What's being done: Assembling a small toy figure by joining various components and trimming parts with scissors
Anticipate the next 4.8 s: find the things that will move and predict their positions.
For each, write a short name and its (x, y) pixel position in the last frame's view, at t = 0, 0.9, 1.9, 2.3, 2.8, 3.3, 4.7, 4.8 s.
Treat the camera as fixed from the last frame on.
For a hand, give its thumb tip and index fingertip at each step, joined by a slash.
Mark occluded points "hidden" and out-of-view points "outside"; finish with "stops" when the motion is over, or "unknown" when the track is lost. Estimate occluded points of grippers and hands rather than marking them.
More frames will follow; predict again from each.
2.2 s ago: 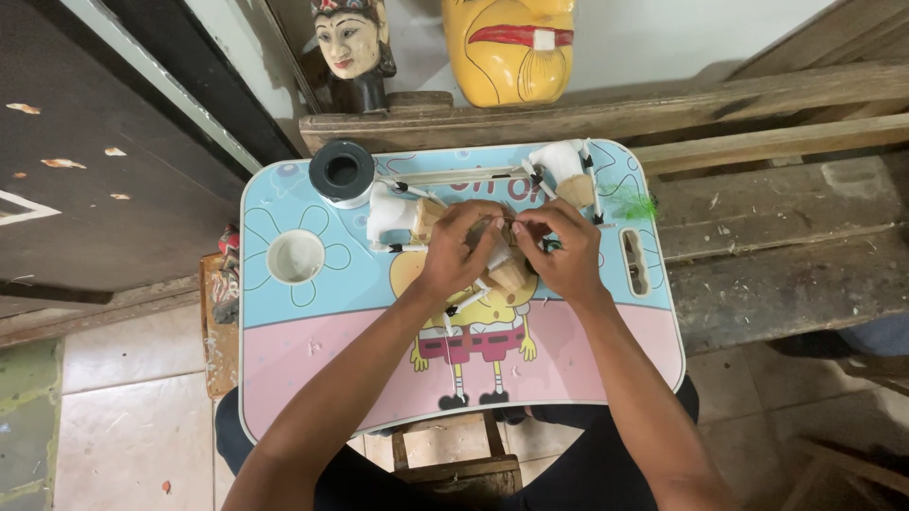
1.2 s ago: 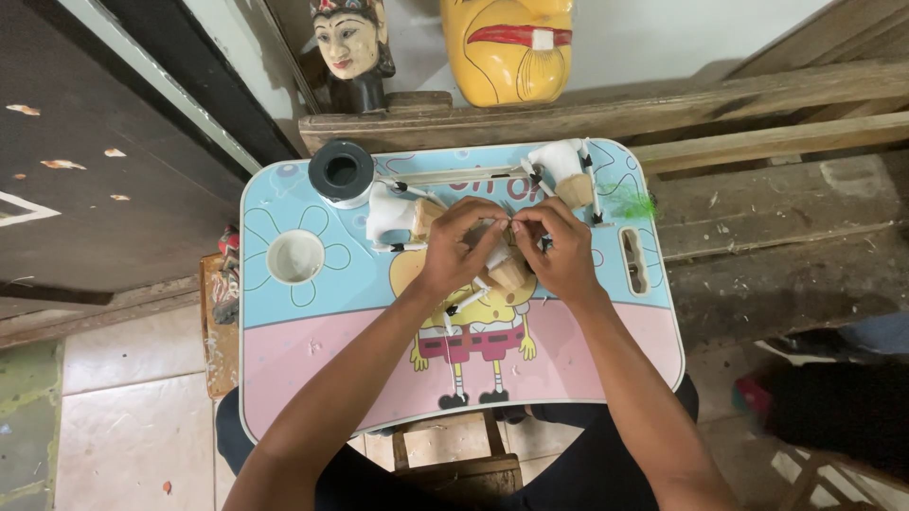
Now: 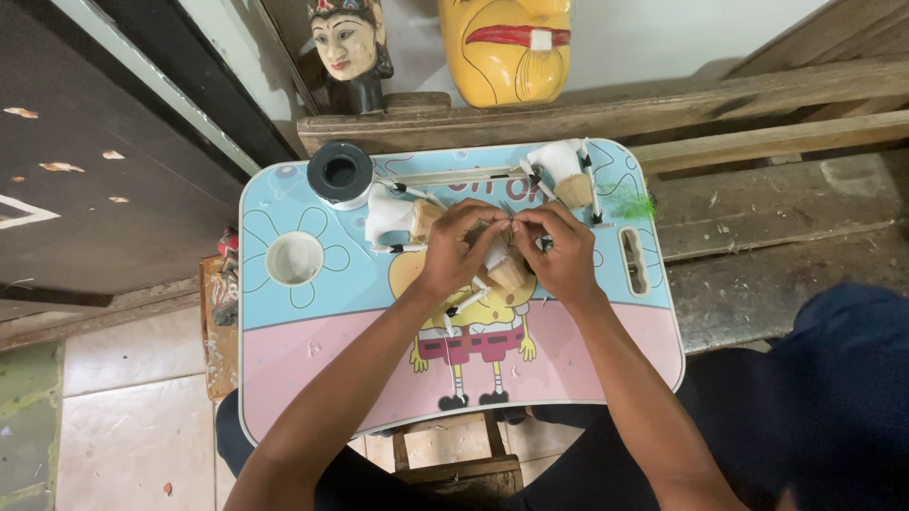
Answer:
white toy limb with black joint: hidden hidden (459, 283) (459, 283) (431, 282) (407, 282) (401, 276) (401, 276)
white toy limb with black joint: hidden (508, 224) (528, 227) (519, 221) (513, 223) (515, 224) (526, 215) (525, 215)
left hand: (507, 224)/(509, 218) (497, 220)/(504, 226) (454, 196)/(473, 187) (470, 202)/(488, 199) (431, 291)/(426, 297) (428, 316)/(432, 316) (510, 207)/(512, 201) (510, 209)/(510, 202)
right hand: (516, 219)/(514, 220) (521, 210)/(516, 212) (536, 211)/(529, 216) (534, 208)/(525, 211) (525, 211)/(520, 213) (527, 212)/(523, 216) (537, 200)/(534, 200) (536, 200)/(534, 199)

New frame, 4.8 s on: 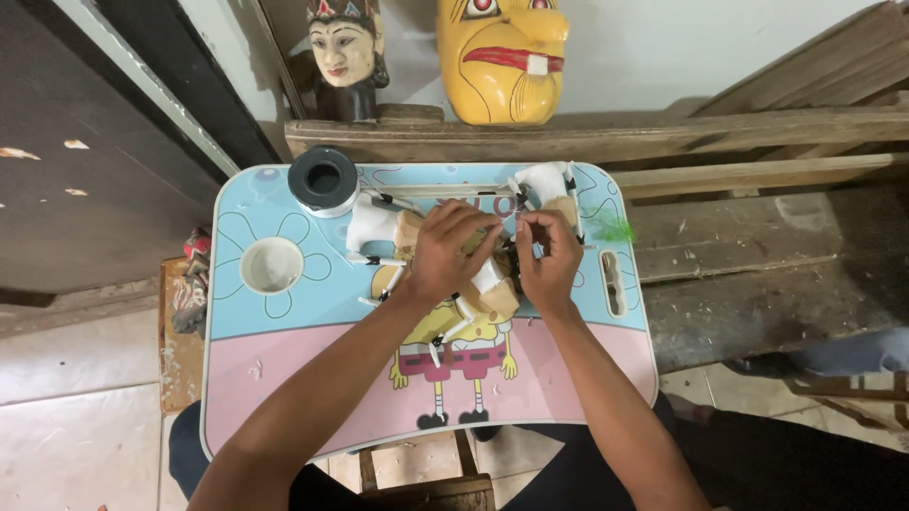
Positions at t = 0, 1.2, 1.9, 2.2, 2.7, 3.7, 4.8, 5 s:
left hand: (500, 227)/(501, 220) (498, 226)/(498, 219) (492, 228)/(515, 214) (498, 224)/(511, 209) (493, 217)/(495, 202) (483, 207)/(483, 200) (495, 217)/(492, 206) (501, 224)/(497, 210)
right hand: (525, 220)/(523, 219) (512, 224)/(512, 224) (511, 225)/(507, 223) (514, 222)/(508, 222) (522, 218)/(515, 220) (512, 225)/(518, 216) (510, 225)/(513, 203) (503, 224)/(504, 206)

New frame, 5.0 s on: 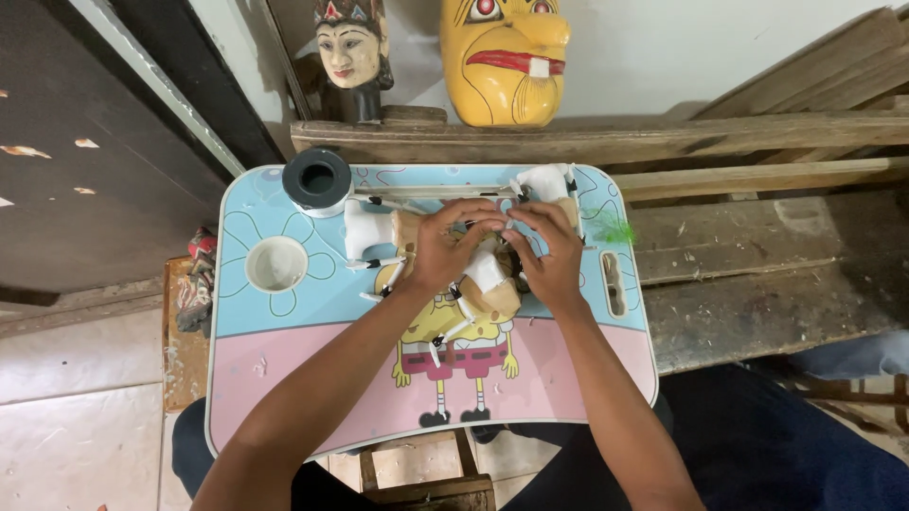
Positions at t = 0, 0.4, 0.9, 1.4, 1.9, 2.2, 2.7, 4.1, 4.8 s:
white toy limb with black joint: (510, 224) (513, 227) (517, 228) (515, 239) (519, 239) (520, 241) (512, 250) stops
left hand: (505, 223)/(502, 210) (503, 215)/(501, 206) (496, 211)/(493, 200) (506, 221)/(509, 211) (506, 220)/(508, 207) (491, 210)/(489, 197) (511, 224)/(509, 210) stops
right hand: (507, 224)/(508, 206) (522, 223)/(521, 216) (534, 215)/(528, 216) (522, 226)/(520, 219) (531, 217)/(522, 220) (543, 211)/(532, 217) (531, 217)/(521, 217) (511, 228)/(513, 224) (518, 223)/(523, 219)

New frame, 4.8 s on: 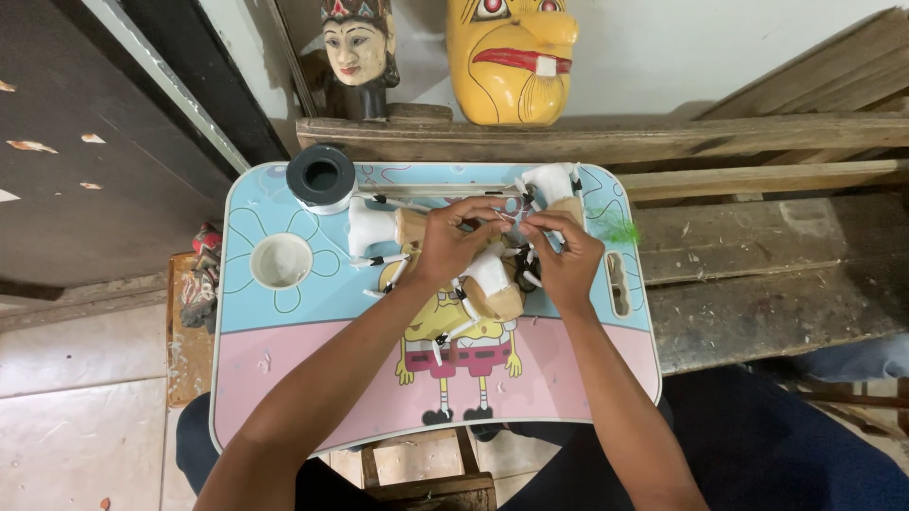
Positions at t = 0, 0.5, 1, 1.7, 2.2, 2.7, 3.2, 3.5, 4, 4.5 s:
left hand: (513, 225)/(508, 204) (510, 222)/(513, 212) (508, 222)/(513, 215) (506, 217)/(512, 214) (513, 224)/(523, 205) (506, 216)/(515, 215) (503, 215)/(508, 214) (503, 215)/(508, 213) stops
right hand: (523, 221)/(527, 218) (516, 227)/(522, 223) (507, 230)/(512, 222) (528, 219)/(522, 217) stops

